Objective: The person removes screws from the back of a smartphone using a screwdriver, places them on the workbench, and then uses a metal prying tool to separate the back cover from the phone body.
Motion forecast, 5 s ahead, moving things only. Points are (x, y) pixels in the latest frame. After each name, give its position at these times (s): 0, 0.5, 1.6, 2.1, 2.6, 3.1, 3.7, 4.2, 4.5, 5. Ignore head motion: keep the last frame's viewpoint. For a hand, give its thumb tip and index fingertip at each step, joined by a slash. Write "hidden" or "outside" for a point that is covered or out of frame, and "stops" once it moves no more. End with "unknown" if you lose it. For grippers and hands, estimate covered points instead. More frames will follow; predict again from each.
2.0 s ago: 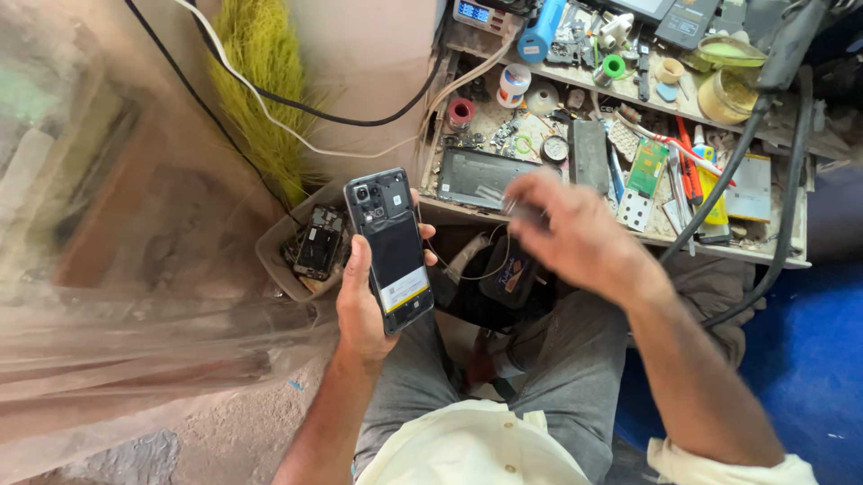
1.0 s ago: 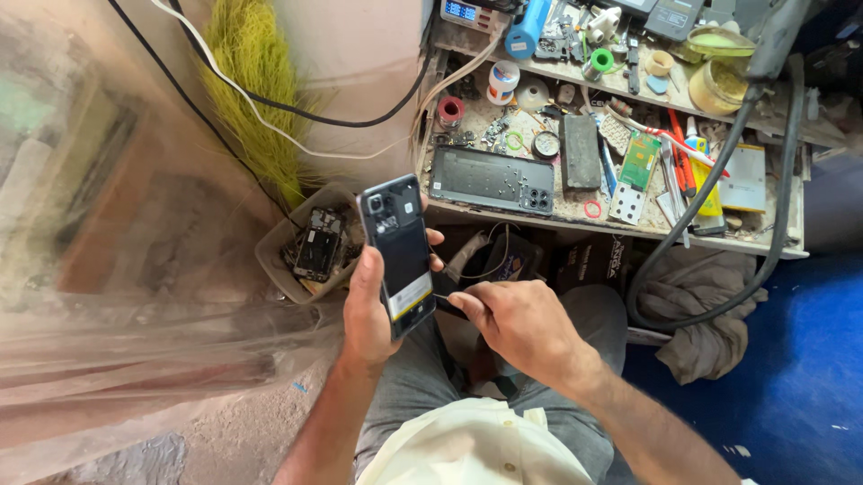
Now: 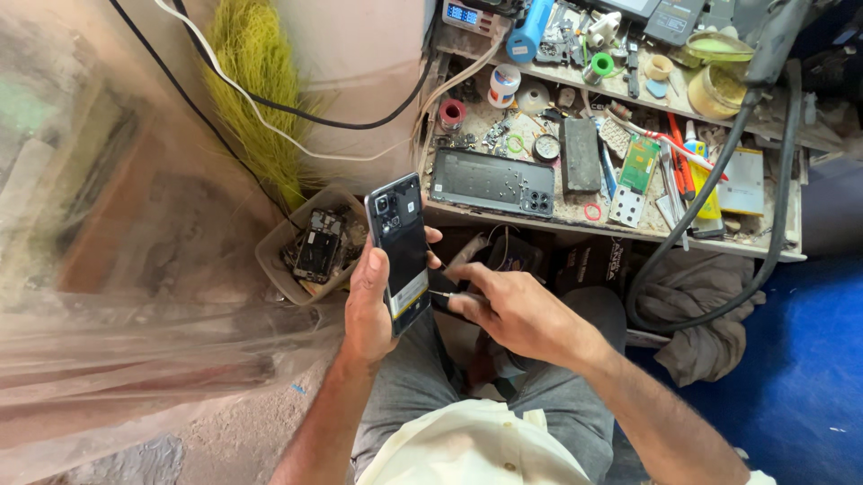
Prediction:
black smartphone with exposed battery: (399, 253) (399, 253) (375, 258) (378, 257) (372, 250) (374, 249) (381, 253) stops
small precision screwdriver: (465, 298) (471, 297) (517, 184) (519, 183) (470, 269) (464, 308) (455, 308) (459, 305) (463, 307) (468, 305)
left hand: (372, 248)/(411, 208) (372, 248)/(412, 208) (341, 252)/(382, 209) (346, 249)/(388, 210) (328, 236)/(384, 196) (327, 234)/(384, 194) (353, 246)/(392, 206) (357, 247)/(399, 206) stops
right hand: (453, 306)/(451, 274) (454, 299)/(454, 286) (515, 175)/(522, 174) (514, 171)/(513, 164) (467, 285)/(459, 257) (453, 317)/(447, 298) (438, 321)/(444, 296) (450, 319)/(445, 283) (452, 318)/(445, 289) (459, 320)/(459, 296)

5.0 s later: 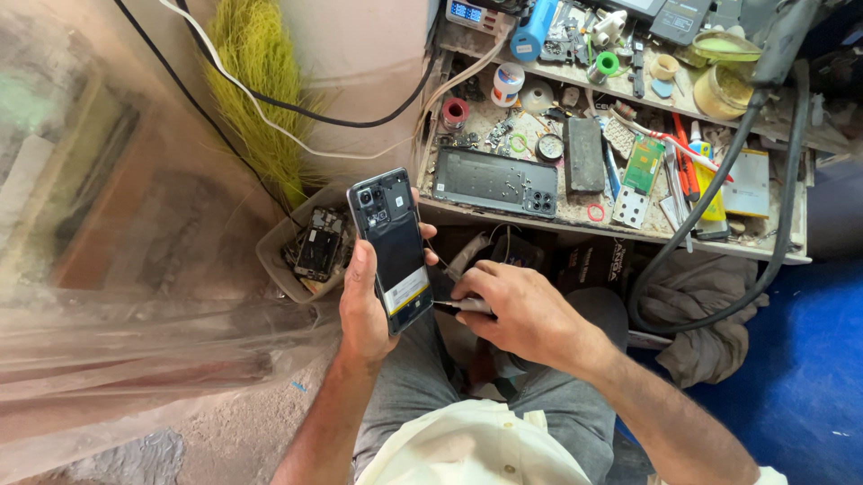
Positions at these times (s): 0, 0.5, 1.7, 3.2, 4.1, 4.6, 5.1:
black smartphone with exposed battery: (391, 251) (385, 250) (381, 247) (395, 258) (398, 259) (396, 256) (375, 260)
small precision screwdriver: (472, 306) (499, 265) (473, 275) (452, 311) (455, 306) (458, 308) (528, 224)
left hand: (357, 243)/(401, 202) (349, 239)/(396, 202) (336, 232)/(396, 196) (372, 260)/(406, 214) (370, 258)/(405, 213) (369, 256)/(406, 212) (345, 257)/(382, 210)
right hand: (463, 321)/(463, 297) (496, 277)/(498, 257) (469, 299)/(463, 263) (436, 331)/(442, 292) (442, 318)/(440, 295) (446, 323)/(447, 296) (516, 228)/(516, 213)

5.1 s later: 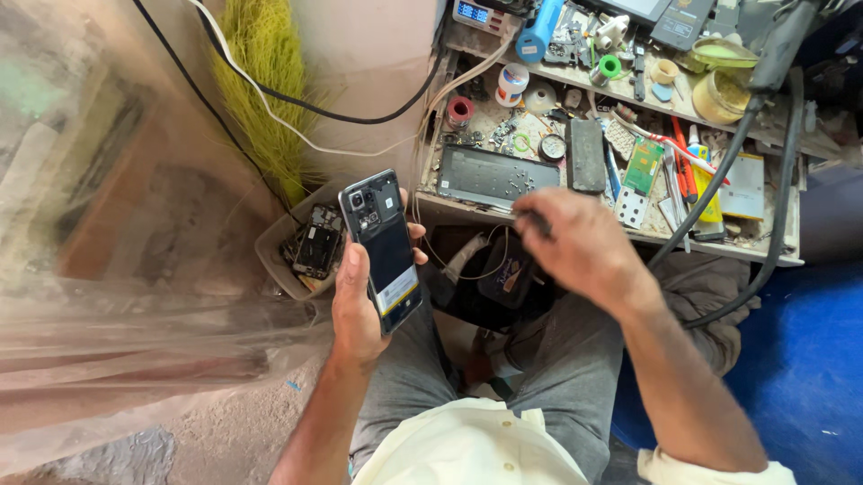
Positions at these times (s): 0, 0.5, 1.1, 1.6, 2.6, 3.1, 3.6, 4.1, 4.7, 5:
black smartphone with exposed battery: (382, 251) (374, 255) (377, 246) (384, 245) (399, 248) (396, 245) (386, 247) (363, 275) (353, 281) (370, 286)
small precision screwdriver: (531, 218) (525, 176) (541, 157) (450, 306) (447, 307) (448, 307) (473, 274) (524, 203) (581, 124) (598, 126)
left hand: (352, 246)/(388, 201) (344, 248)/(378, 205) (342, 236)/(381, 195) (340, 229)/(395, 190) (372, 242)/(407, 202) (371, 242)/(404, 201) (357, 239)/(394, 202) (338, 267)/(369, 229) (320, 270)/(363, 238) (335, 273)/(380, 242)
right hand: (519, 223)/(520, 207) (523, 166)/(526, 164) (524, 162)/(522, 130) (438, 317)/(436, 295) (437, 326)/(433, 290) (433, 320)/(434, 288) (469, 286)/(468, 264) (516, 171)/(523, 172) (579, 120)/(578, 113) (604, 135)/(617, 100)

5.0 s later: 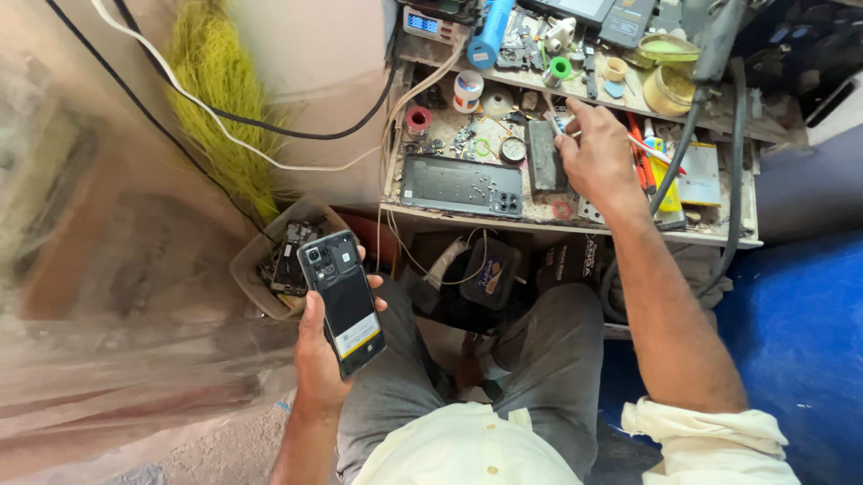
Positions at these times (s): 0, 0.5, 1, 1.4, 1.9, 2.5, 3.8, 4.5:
black smartphone with exposed battery: (343, 302) (376, 326) (407, 337) (373, 341) (363, 327) (374, 348) (369, 347) (356, 352)
small precision screwdriver: (557, 125) (566, 152) stops
tiny SIM ejector pin: hidden hidden hidden hidden hidden (400, 286) (450, 211) (446, 260)
left hand: (304, 293)/(350, 257) (360, 311)/(384, 277) (398, 324)/(421, 297) (355, 324)/(380, 298) (345, 308)/(366, 290) (359, 324)/(362, 284) (363, 328)/(336, 281) (347, 334)/(326, 299)
right hand: (563, 135)/(571, 100) (528, 302)/(528, 284) (478, 148)/(478, 142) (426, 63)/(424, 68) (431, 55)/(427, 58) (415, 282)/(413, 277) (460, 231)/(460, 225) (425, 47)/(418, 44)

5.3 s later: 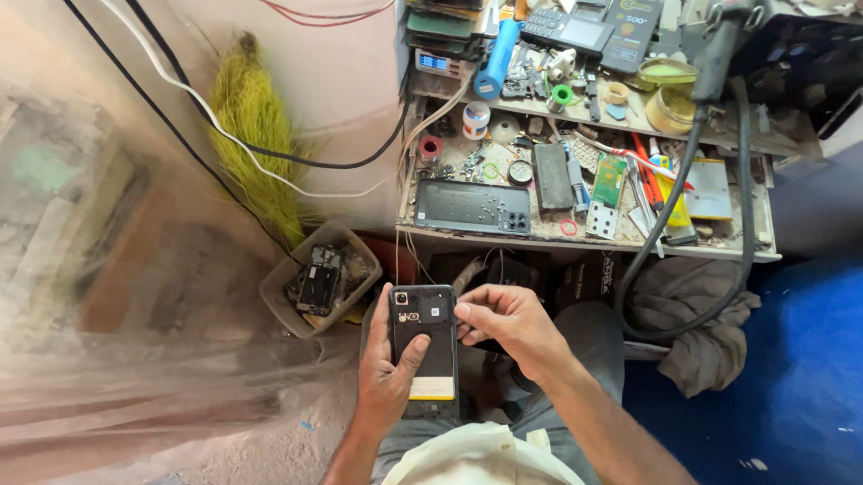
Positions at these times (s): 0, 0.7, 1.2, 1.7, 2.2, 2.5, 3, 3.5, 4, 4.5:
black smartphone with exposed battery: (425, 350) (440, 272) (443, 205) (501, 231) (500, 234) (501, 232) (505, 229) (529, 221) (545, 223) (473, 266)
tiny SIM ejector pin: (456, 310) (472, 218) hidden hidden hidden hidden hidden hidden hidden hidden
left hand: (423, 337)/(388, 288) (441, 254)/(398, 202) (457, 214)/(421, 177) (444, 186)/(452, 184) (439, 184)/(444, 202) (444, 182)/(451, 196) (446, 179)/(454, 190) (444, 181)/(447, 191) (448, 190)/(438, 182) (472, 257)/(474, 228)
right hand: (465, 308)/(456, 310) (480, 217)/(475, 224) (436, 284)/(463, 194) (539, 254)/(467, 216) (528, 246)/(473, 222) (530, 244)/(474, 221) (534, 239)/(479, 214) (560, 231)/(504, 206) (579, 233)/(521, 204) (465, 317)/(475, 259)

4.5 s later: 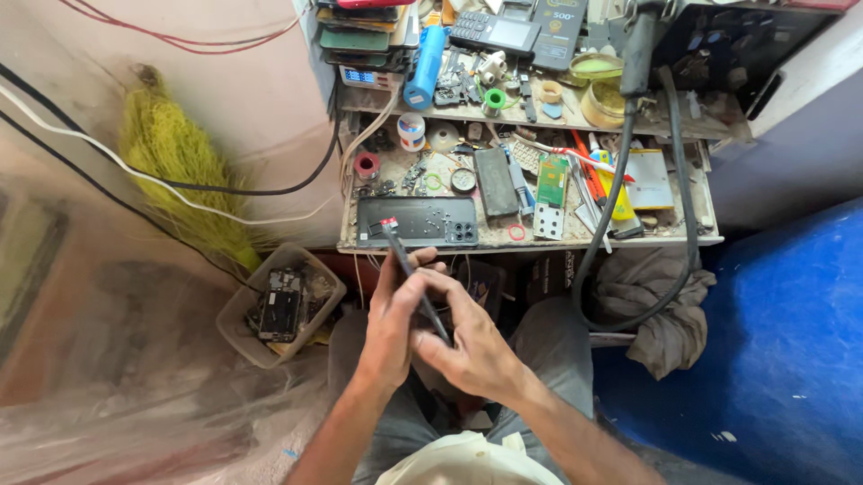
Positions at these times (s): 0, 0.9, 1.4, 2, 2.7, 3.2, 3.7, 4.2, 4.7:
black smartphone with exposed battery: (418, 287) (392, 313) (394, 320) (392, 330) (400, 331) (395, 327) (413, 320) (494, 325) (509, 383)
flat metal prying tool: (592, 210) (634, 227) (675, 222) (670, 227) (662, 190) (594, 172) (491, 292) (595, 311) (570, 324)
left hand: (415, 278)/(418, 247) (352, 278)/(426, 258) (359, 287)/(425, 265) (366, 297)/(433, 287) (380, 301)/(442, 287) (379, 296)/(435, 282) (407, 299)/(399, 254) (406, 314)/(441, 309) (513, 336)/(556, 363)
right hand: (413, 340)/(419, 279) (643, 242)/(648, 245) (714, 236)/(730, 243) (706, 229)/(728, 236) (661, 180)/(655, 185) (601, 167)/(599, 161) (485, 316)/(475, 306) (557, 332)/(551, 327) (545, 351)/(537, 343)

